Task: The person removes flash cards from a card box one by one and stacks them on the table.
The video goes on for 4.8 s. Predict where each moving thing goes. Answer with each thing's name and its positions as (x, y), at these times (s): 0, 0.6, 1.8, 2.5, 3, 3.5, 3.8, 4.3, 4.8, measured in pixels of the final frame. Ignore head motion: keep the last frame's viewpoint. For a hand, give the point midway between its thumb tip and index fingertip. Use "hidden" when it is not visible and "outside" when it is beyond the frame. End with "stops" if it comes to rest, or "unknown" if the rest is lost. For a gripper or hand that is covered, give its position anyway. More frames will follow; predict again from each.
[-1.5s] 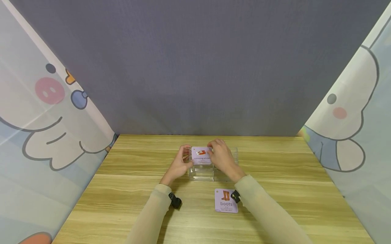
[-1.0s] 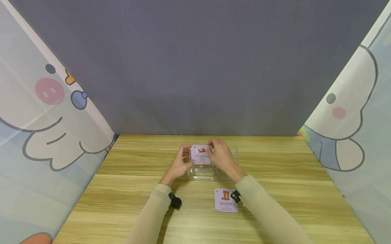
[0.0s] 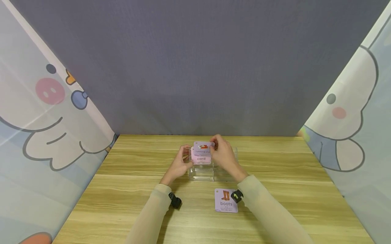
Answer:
purple "running shoes" flash card: (203, 148) (206, 150) (208, 152) (210, 152) (212, 153) (214, 156) (216, 157) (218, 158) (222, 160)
right hand: (210, 146) (212, 144) (215, 145) (218, 145) (220, 146) (222, 149) (224, 150) (227, 151) (230, 153)

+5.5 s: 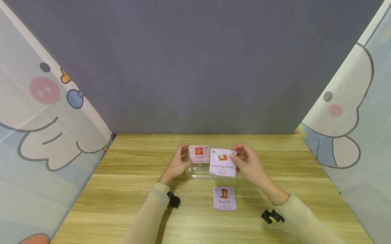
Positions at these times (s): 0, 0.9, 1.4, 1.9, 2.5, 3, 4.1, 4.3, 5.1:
purple "running shoes" flash card: (223, 163) (223, 170) (224, 175) (225, 178) (224, 184) (225, 187) (225, 195) stops
right hand: (232, 156) (232, 164) (232, 169) (232, 173) (231, 179) (231, 182) (231, 190) (231, 191) (231, 193)

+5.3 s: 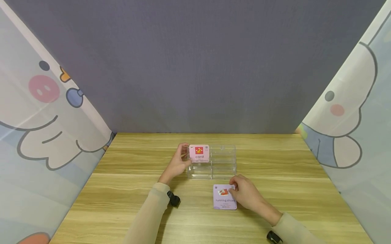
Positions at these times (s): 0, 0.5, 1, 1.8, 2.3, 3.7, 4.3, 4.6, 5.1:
right hand: (231, 193) (230, 194) (229, 194) (229, 196) (228, 192) (220, 167) (217, 159) (215, 155) (213, 149)

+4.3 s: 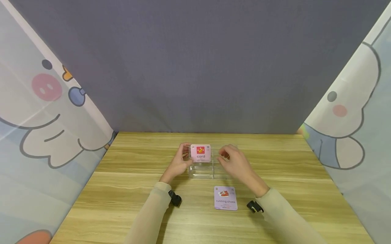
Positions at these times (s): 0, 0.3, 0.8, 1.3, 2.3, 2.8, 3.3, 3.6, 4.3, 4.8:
right hand: (218, 159) (217, 155) (214, 149) (211, 145) (206, 145) stops

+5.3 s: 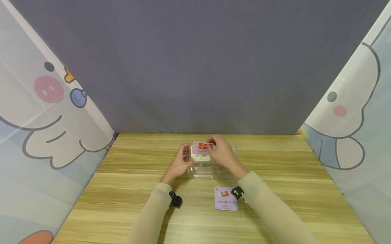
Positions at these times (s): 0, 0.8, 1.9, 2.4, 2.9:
pink "card" flash card: (203, 148) (205, 149) (213, 152) (216, 153) (218, 155)
right hand: (207, 147) (209, 143) (217, 145) (220, 146) (223, 148)

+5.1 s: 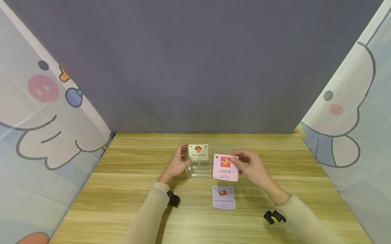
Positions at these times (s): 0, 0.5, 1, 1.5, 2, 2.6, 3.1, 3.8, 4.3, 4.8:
pink "card" flash card: (225, 167) (227, 172) (226, 177) (226, 183) (225, 187) (225, 192) (224, 194) stops
right hand: (232, 162) (233, 167) (232, 172) (231, 176) (229, 181) (229, 186) (227, 188) (227, 190) stops

